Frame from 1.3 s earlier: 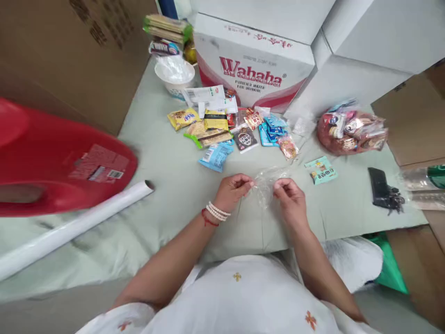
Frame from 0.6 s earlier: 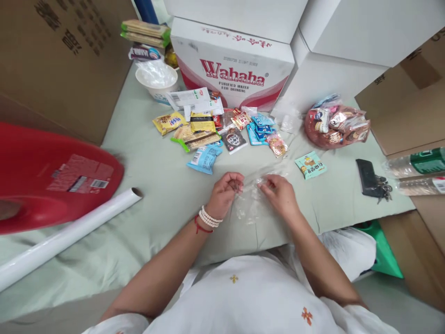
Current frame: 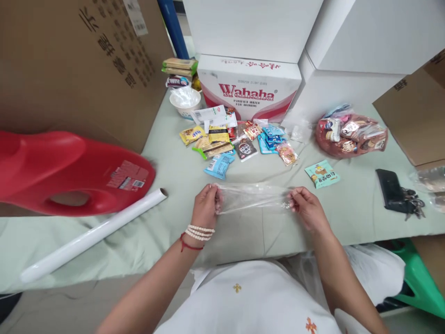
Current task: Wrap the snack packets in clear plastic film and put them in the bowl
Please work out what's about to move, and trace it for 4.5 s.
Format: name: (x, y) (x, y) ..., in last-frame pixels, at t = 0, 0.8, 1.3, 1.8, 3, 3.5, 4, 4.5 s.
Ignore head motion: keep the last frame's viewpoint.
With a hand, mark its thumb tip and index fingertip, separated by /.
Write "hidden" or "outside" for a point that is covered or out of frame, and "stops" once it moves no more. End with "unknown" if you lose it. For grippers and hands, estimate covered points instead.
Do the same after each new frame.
clear plastic film sheet: (253, 198) (256, 209) (260, 200) (259, 206) (255, 207) stops
clear snack packet with red ends: (241, 131) (241, 131) (241, 131) (241, 131) (243, 131) (262, 141) (286, 200) (279, 209)
left hand: (218, 184)/(220, 193) (231, 184)/(234, 201) (229, 199)/(229, 190) (232, 222)/(237, 202) (228, 204)/(228, 185) (223, 203)/(224, 185) (226, 215)/(231, 198) (226, 218)/(229, 198)
right hand: (292, 191)/(292, 197) (284, 190)/(275, 186) (273, 190)/(277, 192) (275, 157)/(276, 158) (251, 132)/(249, 129) (262, 138)/(265, 137) (288, 203)/(286, 198) (277, 211)/(280, 210)

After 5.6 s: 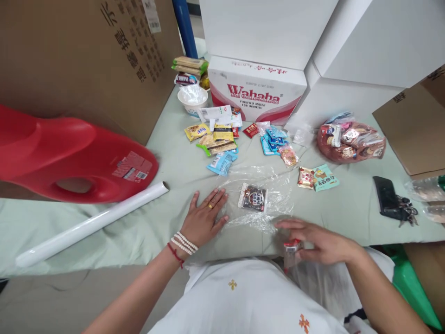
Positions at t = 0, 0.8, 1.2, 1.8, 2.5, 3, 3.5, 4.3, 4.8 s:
clear plastic film sheet: (257, 202) (257, 202) (251, 211) (253, 190) (241, 189) (244, 188) (259, 193) (248, 193) (245, 196)
clear snack packet with red ends: (292, 252) (269, 200) (256, 197) (256, 197) (253, 197) (249, 196) (255, 200) (247, 198) (246, 197)
left hand: (226, 215)/(230, 195) (218, 226)/(227, 210) (218, 240)/(225, 223) (218, 199)/(218, 202) (220, 187)/(218, 194) (224, 207)/(230, 198) (249, 199)/(256, 196) (227, 184)/(220, 169) (220, 179)/(218, 189)
right hand: (298, 254)/(288, 249) (276, 199)/(276, 200) (272, 207)/(277, 201) (289, 200)/(286, 204) (257, 190)/(255, 188) (254, 189)/(254, 193) (261, 174)/(264, 166) (256, 208)/(240, 201) (257, 209)/(237, 203)

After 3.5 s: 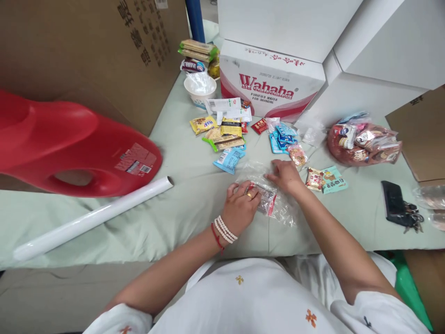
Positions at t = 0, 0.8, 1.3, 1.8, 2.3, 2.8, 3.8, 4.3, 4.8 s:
clear plastic film sheet: (264, 192) (256, 193) (259, 197) (267, 199) (279, 207) (278, 201) (411, 115) hidden hidden
clear snack packet with red ends: (263, 199) (254, 198) (253, 196) (255, 196) (262, 199) (263, 195) (411, 115) hidden hidden
left hand: (257, 199)/(263, 196) (233, 182)/(227, 166) (228, 176)/(225, 187) (241, 192)/(232, 188) (262, 202)/(270, 199) (264, 198)/(261, 192) (271, 205)/(277, 208) stops
right hand: (268, 173)/(271, 164) (263, 208)/(246, 200) (263, 209)/(243, 202) (260, 208)/(242, 205) (285, 202)/(284, 194) (274, 197)/(268, 198) (436, 98)/(436, 97) unknown

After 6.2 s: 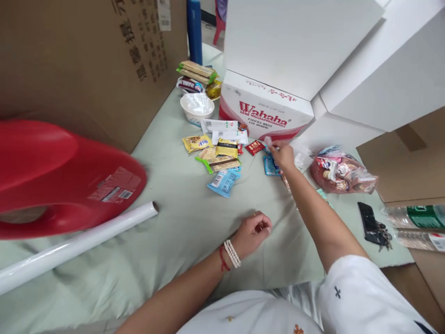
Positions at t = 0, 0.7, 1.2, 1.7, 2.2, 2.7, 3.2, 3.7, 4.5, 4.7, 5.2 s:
clear plastic film sheet: (268, 144) (258, 208) (267, 216) (263, 214) (266, 205) (261, 202) (267, 208) (265, 224) (274, 250) (262, 251) (258, 249)
left hand: (269, 230)/(270, 230) (257, 207)/(256, 210) (255, 198)/(249, 202) (268, 217)/(261, 207) (239, 196)/(233, 193) (278, 225)/(272, 228) (275, 240)/(267, 245) (235, 241)/(225, 238) (266, 228)/(262, 234) (239, 226)/(235, 233) (244, 225)/(245, 227)
right hand: (269, 146)/(269, 148) (263, 214)/(257, 210) (284, 207)/(284, 212) (267, 210)/(265, 214) (289, 213)/(287, 213) (281, 223)/(277, 222) (286, 227)/(279, 231) (291, 245)/(286, 251) (286, 239)/(280, 238) (285, 235)/(280, 239) (285, 244)/(275, 247)

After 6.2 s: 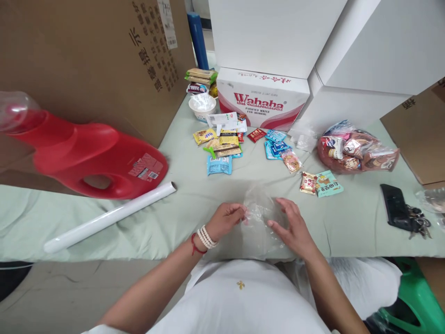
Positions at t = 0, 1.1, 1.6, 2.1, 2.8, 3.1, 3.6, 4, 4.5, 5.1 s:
clear plastic film sheet: (261, 223) (264, 219) (258, 206) (258, 206) (255, 210) (263, 214) stops
green-ended cracker packet with brown stripe: (226, 151) (226, 151) (226, 151) (226, 151) (226, 151) (226, 151) (221, 153) (254, 156) (214, 152) (224, 115)
green-ended cracker packet: (214, 145) (214, 145) (214, 145) (214, 145) (214, 145) (214, 145) (214, 145) (214, 145) (214, 145) (223, 115)
left hand: (249, 208)/(246, 223) (242, 196)/(242, 200) (223, 178)/(222, 186) (230, 189)/(224, 194) (220, 213)/(218, 200) (225, 206)/(229, 194) (233, 216)/(237, 199) stops
right hand: (268, 219)/(272, 204) (279, 193)/(279, 198) (286, 183)/(286, 187) (291, 176)/(288, 177) (291, 208)/(292, 204) (294, 218)/(296, 216) (234, 157)/(224, 149) (252, 163)/(252, 158) (218, 148)/(204, 146) (212, 132)/(217, 123)

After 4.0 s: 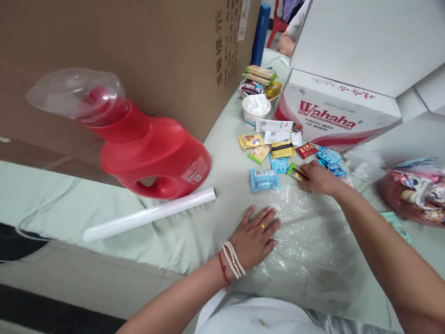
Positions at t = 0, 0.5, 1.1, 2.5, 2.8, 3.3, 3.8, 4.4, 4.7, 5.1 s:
clear plastic film sheet: (306, 241) (306, 241) (306, 241) (306, 241) (302, 244) (300, 219) (304, 218) (302, 227) (307, 228) (307, 228)
green-ended cracker packet with brown stripe: (300, 173) (258, 159) (293, 127) (308, 234) (307, 232) (307, 232) (308, 231) (301, 229) (300, 229) (308, 228)
green-ended cracker packet: (259, 153) (260, 153) (293, 127) (307, 234) (307, 232) (307, 232) (308, 231) (301, 229) (300, 229) (308, 228)
left hand: (276, 243)/(281, 222) (276, 243)/(281, 223) (275, 241)/(280, 222) (268, 261)/(289, 246) (265, 273)/(277, 246) (275, 209)/(267, 215) (293, 216)/(290, 211) (272, 210)/(279, 206) (291, 223)/(282, 226) (304, 228)/(306, 228)
right hand: (299, 182)/(299, 176) (266, 158)/(250, 153) (281, 146)/(285, 135) (326, 265)/(321, 242) (341, 297)/(333, 294) (342, 224)/(339, 226) (306, 195)/(303, 195) (307, 245)/(289, 232) (309, 249)/(289, 237) (336, 236)/(326, 223)

